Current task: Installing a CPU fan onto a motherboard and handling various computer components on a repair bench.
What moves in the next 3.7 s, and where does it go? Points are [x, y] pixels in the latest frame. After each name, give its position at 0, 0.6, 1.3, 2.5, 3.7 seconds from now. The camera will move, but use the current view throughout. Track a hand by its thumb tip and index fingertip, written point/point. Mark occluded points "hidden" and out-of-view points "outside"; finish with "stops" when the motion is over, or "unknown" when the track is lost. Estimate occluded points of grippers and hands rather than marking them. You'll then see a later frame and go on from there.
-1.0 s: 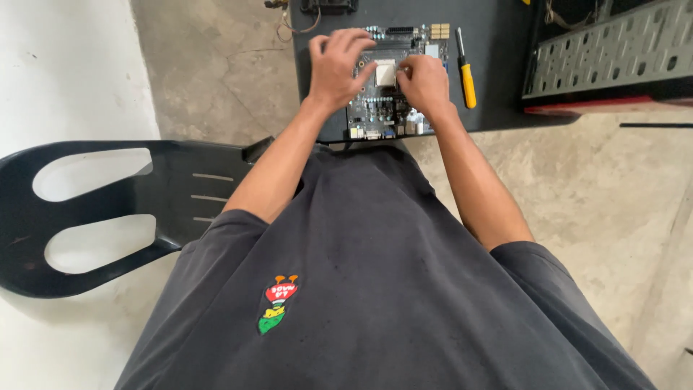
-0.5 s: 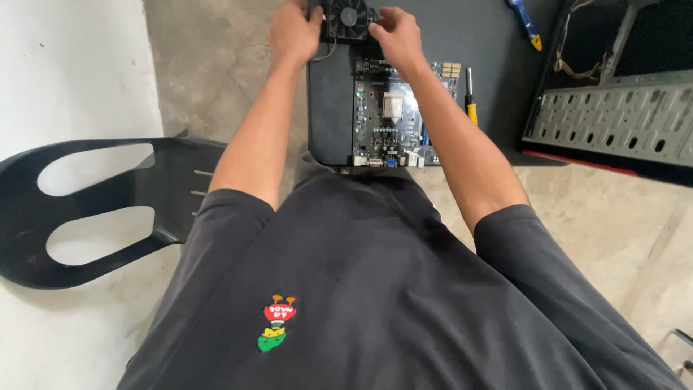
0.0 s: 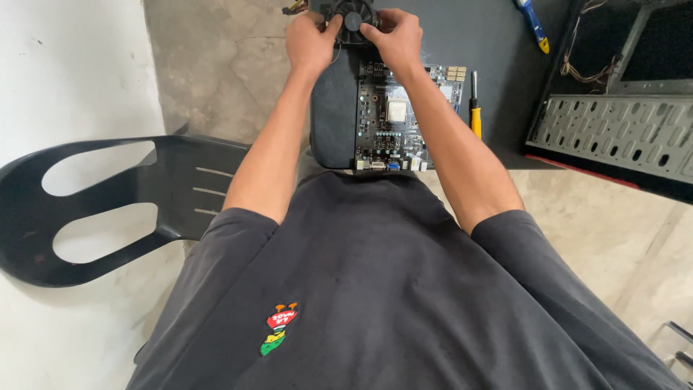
black CPU cooler fan: [352, 21] [378, 126] [406, 111] stops
left hand: [340, 17]/[333, 34] [365, 125]/[347, 118] [390, 110]/[378, 116] [386, 110]/[377, 94] [390, 117]/[376, 87]
right hand: [363, 24]/[379, 10] [386, 128]/[402, 108] [415, 113]/[426, 97] [429, 126]/[444, 90] [418, 127]/[425, 93]

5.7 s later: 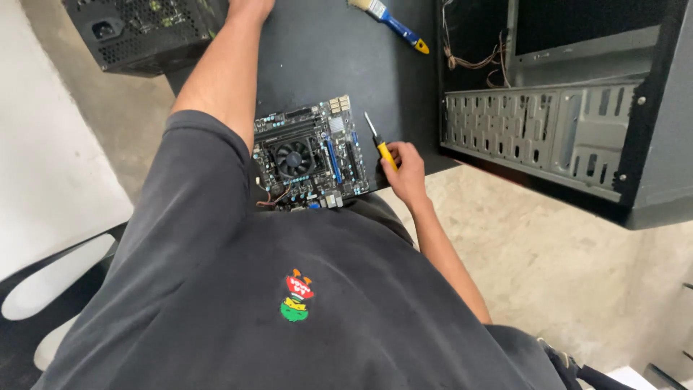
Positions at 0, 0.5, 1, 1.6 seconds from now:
yellow-handled screwdriver: [381, 145] [382, 145] [350, 135] [270, 190]
small screw: hidden hidden [285, 123] [206, 201]
right hand: [382, 160]/[387, 148] [385, 159]/[387, 151] [361, 146]/[351, 131] [281, 196]/[263, 188]

